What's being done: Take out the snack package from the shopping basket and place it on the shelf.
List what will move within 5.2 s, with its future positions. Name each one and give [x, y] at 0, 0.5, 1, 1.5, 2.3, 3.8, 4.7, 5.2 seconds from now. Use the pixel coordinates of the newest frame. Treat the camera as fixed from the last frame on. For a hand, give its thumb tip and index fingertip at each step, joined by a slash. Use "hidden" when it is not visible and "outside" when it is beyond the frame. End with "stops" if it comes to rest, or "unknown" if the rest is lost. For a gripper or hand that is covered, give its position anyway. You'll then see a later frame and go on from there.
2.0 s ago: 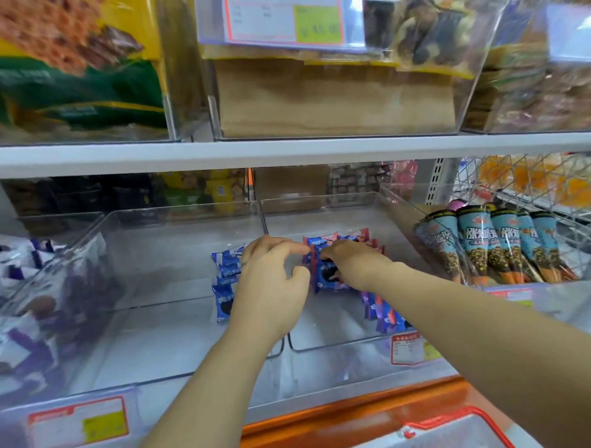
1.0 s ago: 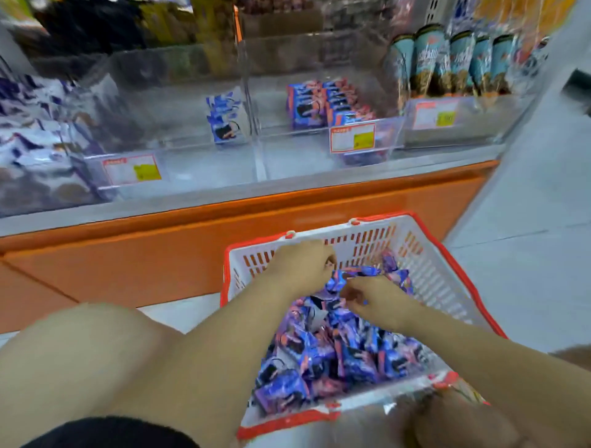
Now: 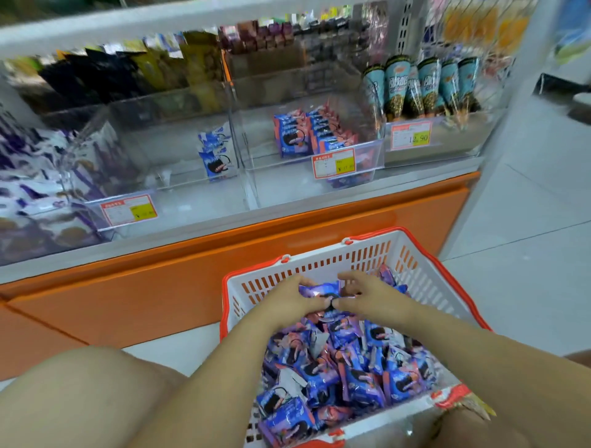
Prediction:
blue and pink snack packet: [320, 292] [349, 204] [304, 129] [264, 119] [281, 111] [292, 149] stops
blue and pink snack packet: hidden hidden hidden hidden hidden hidden [354, 380] [328, 225]
left hand: [329, 302]/[316, 286] [333, 208]/[339, 207] [278, 123]/[287, 123] [240, 123]/[247, 117] [228, 121]/[224, 102] [263, 151]/[277, 141] [310, 318]/[313, 303] [319, 218]/[324, 202]
right hand: [331, 304]/[335, 275] [338, 218]/[330, 206] [302, 135]/[306, 119] [284, 111]/[285, 110] [281, 114]/[280, 100] [304, 176]/[302, 172] [367, 400]/[355, 365] [322, 244]/[324, 218]

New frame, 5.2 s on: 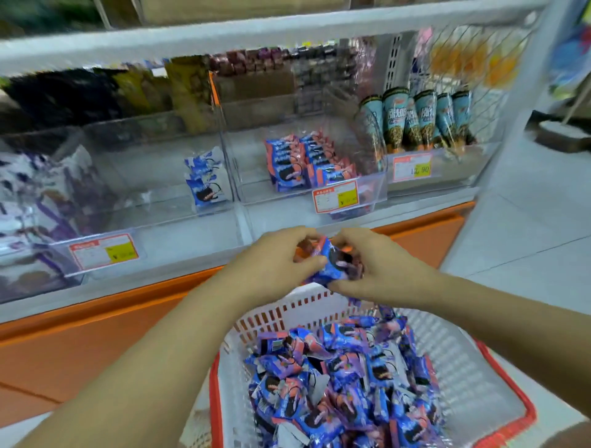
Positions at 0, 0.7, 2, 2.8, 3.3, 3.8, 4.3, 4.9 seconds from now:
blue and pink snack packet: [332, 262] [284, 142] [290, 183] stops
blue and pink snack packet: hidden hidden hidden hidden [334, 403] [351, 341] [354, 225] [290, 166]
left hand: [327, 259]/[329, 240] [250, 169]/[250, 150] [252, 185]/[254, 166] [314, 401]/[317, 398] [319, 439]/[318, 405] [355, 369]/[339, 318] [346, 231]/[341, 214] [248, 187]/[252, 164]
right hand: [329, 287]/[330, 257] [286, 152]/[280, 131] [290, 176]/[282, 163] [374, 426]/[363, 405] [327, 424]/[340, 423] [347, 352]/[342, 332] [361, 240]/[356, 213] [298, 170]/[290, 152]

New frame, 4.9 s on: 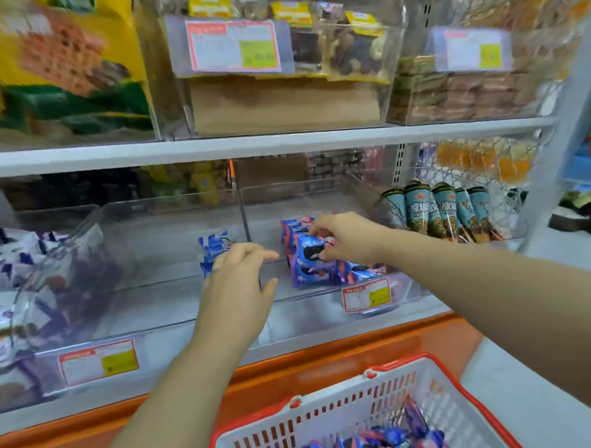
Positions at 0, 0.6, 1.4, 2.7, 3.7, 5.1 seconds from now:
blue and pink snack packet: [313, 251] [312, 278] [318, 279] [318, 279] [318, 279] hidden
blue and pink snack packet: hidden hidden hidden outside [317, 254] [327, 286]
left hand: [272, 279]/[278, 254] [275, 277]/[281, 254] [287, 290]/[295, 270] outside [275, 263]/[285, 258] [331, 323]/[343, 315]
right hand: [322, 257]/[313, 237] [318, 283]/[308, 268] [330, 276]/[323, 267] outside [323, 258]/[317, 240] [371, 333]/[368, 331]

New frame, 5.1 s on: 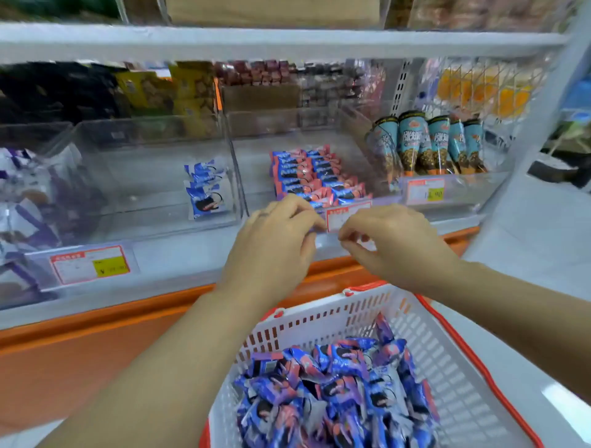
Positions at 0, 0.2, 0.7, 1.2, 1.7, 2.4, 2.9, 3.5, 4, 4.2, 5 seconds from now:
blue and pink snack packet: hidden hidden hidden [336, 442] [371, 315] [373, 204] [341, 164] [309, 202] [319, 200] [312, 207] [312, 207]
left hand: [310, 233]/[322, 228] [350, 323]/[359, 312] [309, 406]/[312, 399] [315, 416]/[321, 409] [358, 306]/[356, 311] [354, 180]/[362, 188] [334, 154]/[330, 129] [306, 213]/[300, 209] [300, 209]/[306, 210] [320, 202]/[314, 198] [355, 377]/[353, 364]
right hand: [347, 244]/[344, 243] [374, 346]/[365, 345] outside/[349, 425] outside/[341, 423] [367, 348]/[377, 306] [388, 188]/[381, 193] [363, 147]/[373, 152] [351, 184]/[346, 180] [349, 194]/[343, 190] [358, 195]/[350, 190] [440, 371]/[430, 364]

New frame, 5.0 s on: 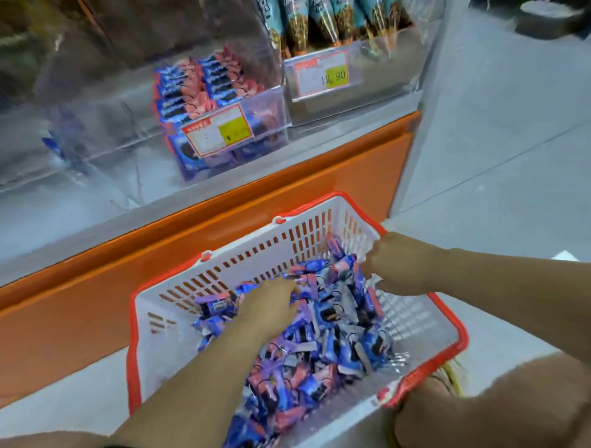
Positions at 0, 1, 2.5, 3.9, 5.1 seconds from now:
blue and pink snack packet: hidden [298, 246] [204, 118] [185, 137] [193, 135]
left hand: [298, 302]/[299, 290] [298, 264]/[294, 220] [196, 125]/[204, 130] [185, 152]/[183, 155] [185, 130]/[167, 128]
right hand: [378, 282]/[371, 276] [300, 245]/[305, 222] [216, 109]/[208, 85] [188, 116]/[218, 140] [203, 102]/[198, 106]

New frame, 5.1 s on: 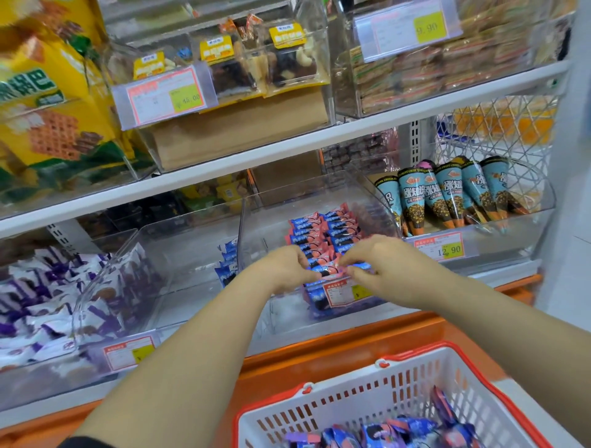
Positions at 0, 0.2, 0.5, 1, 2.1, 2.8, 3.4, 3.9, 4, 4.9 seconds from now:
blue and pink snack packet: [325, 282] [324, 288] [323, 297] stops
blue and pink snack packet: hidden hidden hidden hidden [323, 290] [275, 208] [276, 231] [278, 232] [275, 232] [275, 245]
left hand: [319, 277]/[304, 272] [334, 286]/[336, 279] outside/[384, 445] outside [306, 291]/[318, 289] [245, 232]/[246, 217] [246, 230]/[249, 224] [246, 230]/[251, 226] [246, 229]/[252, 226] outside
right hand: [346, 268]/[338, 266] [383, 312]/[371, 310] outside outside [360, 320]/[320, 284] [276, 216]/[277, 199] [277, 234]/[276, 224] [277, 228]/[274, 224] [275, 228]/[272, 223] outside

